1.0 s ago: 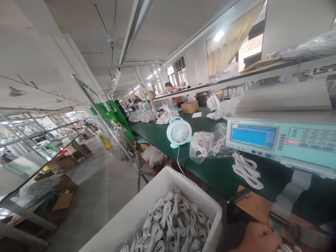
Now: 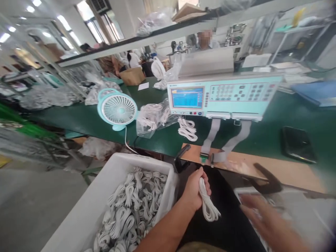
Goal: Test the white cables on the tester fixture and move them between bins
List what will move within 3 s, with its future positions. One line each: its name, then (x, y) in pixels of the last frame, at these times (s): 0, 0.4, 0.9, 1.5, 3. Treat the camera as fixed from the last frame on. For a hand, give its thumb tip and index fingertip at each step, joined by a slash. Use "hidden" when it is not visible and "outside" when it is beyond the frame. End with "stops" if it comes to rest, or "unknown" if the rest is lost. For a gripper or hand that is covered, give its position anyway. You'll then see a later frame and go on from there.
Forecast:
coiled white cable: (208, 202) (217, 192) (209, 193) (211, 184) (210, 181)
left hand: (203, 166)/(204, 176) (213, 188)/(213, 184) (208, 185)/(208, 193) (206, 182)/(209, 176) (202, 164)/(207, 168)
right hand: (236, 209)/(233, 200) (220, 202)/(218, 197) (217, 200)/(208, 193) (210, 170)/(208, 175) (209, 171)/(208, 174)

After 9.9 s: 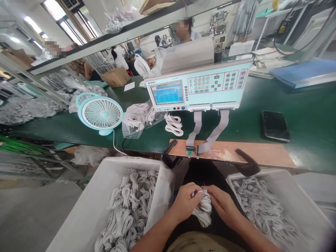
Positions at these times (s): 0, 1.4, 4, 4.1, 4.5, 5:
coiled white cable: (205, 202) (198, 173) hidden hidden hidden hidden
coiled white cable: (202, 218) (195, 186) (199, 200) (201, 202) (202, 194) (199, 175)
left hand: (203, 193)/(204, 197) (191, 161)/(190, 170) (189, 165)/(194, 174) (190, 166)/(195, 176) (200, 177)/(200, 177) (193, 165)/(193, 169)
right hand: (209, 194)/(202, 186) (195, 159)/(195, 162) (231, 183)/(235, 183) unknown

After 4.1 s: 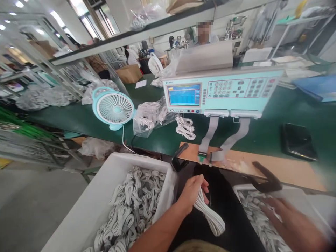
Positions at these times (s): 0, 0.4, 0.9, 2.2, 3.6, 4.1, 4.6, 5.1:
coiled white cable: (209, 213) (210, 204) (208, 184) (211, 179) (209, 176) (206, 177) (203, 177) (206, 184)
coiled white cable: hidden hidden hidden hidden hidden hidden (165, 204) (201, 202)
coiled white cable: hidden hidden hidden hidden hidden hidden (151, 223) (190, 207)
left hand: (203, 174)/(207, 185) (215, 187)/(213, 188) (205, 173)/(204, 177) (200, 164)/(200, 169) (127, 202)/(126, 203) (128, 201)/(125, 203) (163, 174)/(166, 177) (204, 172)/(203, 177)

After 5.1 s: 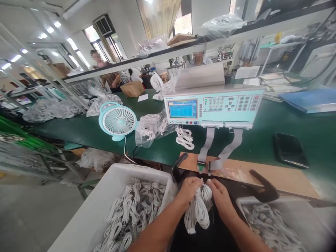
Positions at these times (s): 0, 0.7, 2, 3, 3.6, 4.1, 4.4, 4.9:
coiled white cable: (202, 211) (212, 244) (216, 210) (209, 187) (208, 187) (207, 187) (207, 188) (207, 186)
coiled white cable: (191, 217) (198, 230) (199, 235) (189, 207) (197, 206) (199, 205) (196, 204) (198, 196)
left hand: (204, 180)/(203, 186) (230, 214)/(226, 220) (211, 196)/(209, 200) (200, 177)/(200, 185) (201, 175)/(201, 183) (201, 173)/(203, 182) (203, 171)/(202, 181) (204, 172)/(199, 181)
right hand: (207, 180)/(209, 188) (215, 237)/(214, 244) (217, 192)/(216, 199) (207, 175)/(207, 178) (207, 175)/(206, 177) (208, 176)/(206, 177) (207, 177)/(206, 178) (208, 178)/(209, 180)

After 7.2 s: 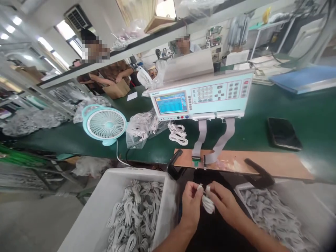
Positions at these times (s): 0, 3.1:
coiled white cable: (207, 201) (211, 182)
left hand: (201, 186)/(199, 190) outside

